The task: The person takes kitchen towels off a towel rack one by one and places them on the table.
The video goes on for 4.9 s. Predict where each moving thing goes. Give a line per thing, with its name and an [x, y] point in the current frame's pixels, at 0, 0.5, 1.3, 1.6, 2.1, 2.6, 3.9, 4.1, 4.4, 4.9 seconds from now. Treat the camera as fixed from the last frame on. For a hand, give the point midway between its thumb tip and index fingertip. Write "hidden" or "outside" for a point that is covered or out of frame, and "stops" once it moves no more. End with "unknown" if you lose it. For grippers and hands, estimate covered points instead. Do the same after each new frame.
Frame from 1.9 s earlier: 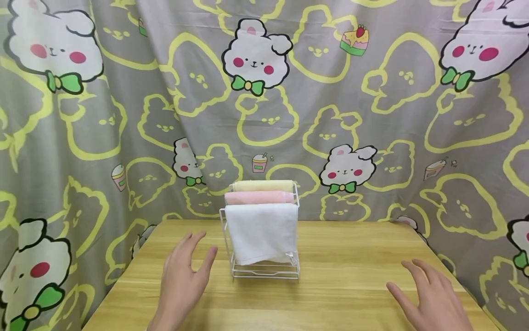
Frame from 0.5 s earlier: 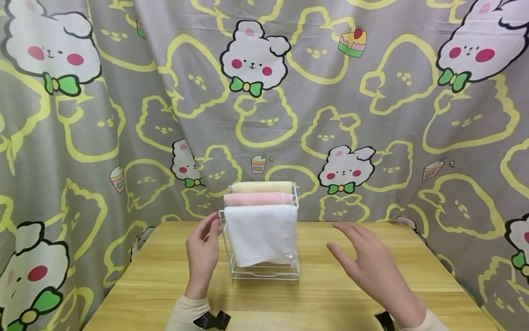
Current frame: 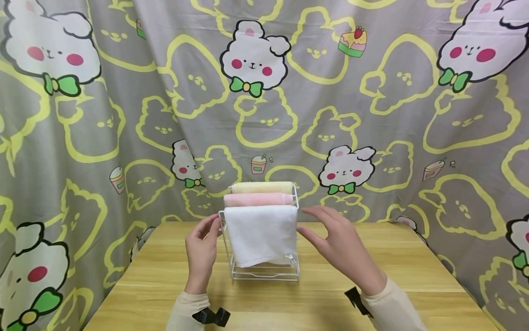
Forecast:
right hand: [300, 221] [277, 209] [259, 208] [255, 210] [252, 212] [253, 213] [254, 211] [254, 208] [255, 205] [257, 201]

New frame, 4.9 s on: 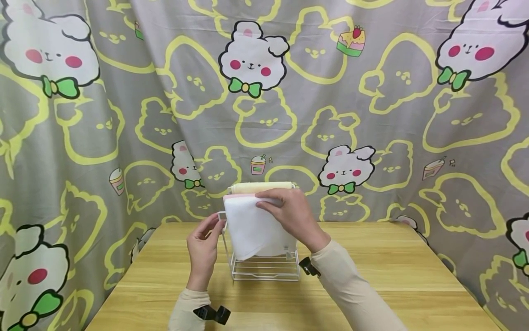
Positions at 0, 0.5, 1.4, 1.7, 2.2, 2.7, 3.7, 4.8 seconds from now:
white towel: [262, 226] [264, 223] [277, 217] [283, 212] [296, 206] [304, 209] [322, 225] [326, 242]
right hand: [256, 202] [260, 201] [282, 193] [291, 187] [308, 180] [319, 181] [337, 196] [339, 213]

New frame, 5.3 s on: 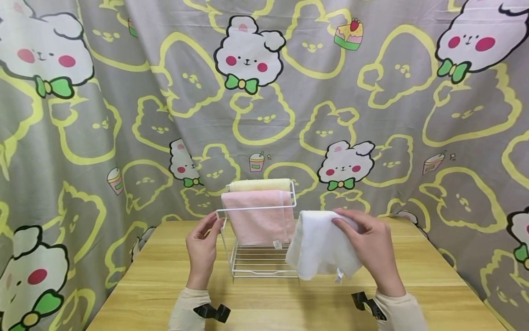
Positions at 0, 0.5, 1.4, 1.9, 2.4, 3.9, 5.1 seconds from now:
white towel: [325, 245] [327, 247] [337, 259] [335, 267] [330, 262] [316, 264] [316, 264]
right hand: [336, 218] [334, 221] [339, 231] [335, 237] [330, 232] [325, 243] [302, 196]

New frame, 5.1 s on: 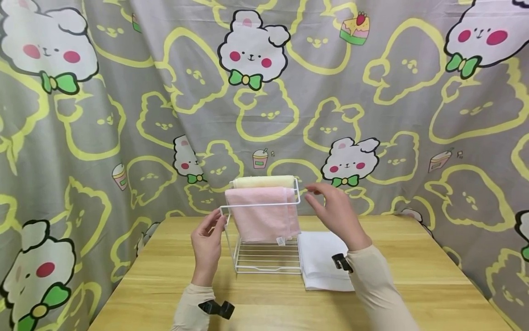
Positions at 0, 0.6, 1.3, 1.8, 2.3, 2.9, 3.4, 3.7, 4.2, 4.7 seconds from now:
pink towel: [263, 213] [263, 213] [263, 213] [263, 213] [263, 214] [264, 212] [262, 206] [264, 202] [264, 195] [267, 188]
right hand: [306, 194] [279, 186] [260, 191] [257, 194] [258, 194] [259, 191] [259, 183] [260, 179] [265, 170] [275, 166]

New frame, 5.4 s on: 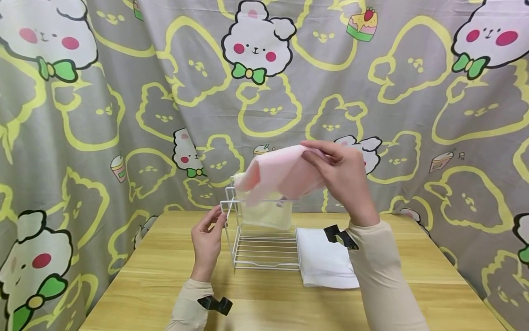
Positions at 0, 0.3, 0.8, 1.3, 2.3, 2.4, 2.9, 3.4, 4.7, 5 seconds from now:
pink towel: [285, 175] [306, 183] [339, 192] [364, 215] [398, 251] [403, 255] [418, 270] [400, 260] [391, 254] [391, 254]
right hand: [302, 149] [318, 146] [356, 154] [380, 181] [416, 223] [420, 226] [427, 237] [408, 232] [389, 232] [394, 221]

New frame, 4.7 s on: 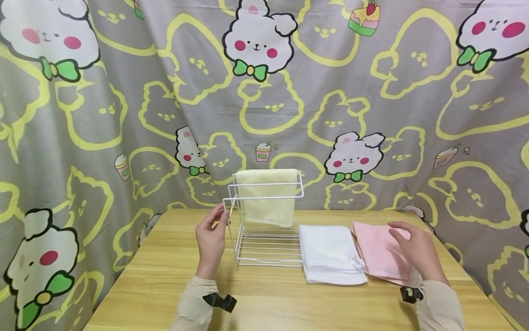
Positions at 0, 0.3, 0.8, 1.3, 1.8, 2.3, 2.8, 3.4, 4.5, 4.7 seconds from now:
right hand: [393, 229] [398, 218] [384, 203] [362, 182] [332, 170] [298, 171] [274, 172] stops

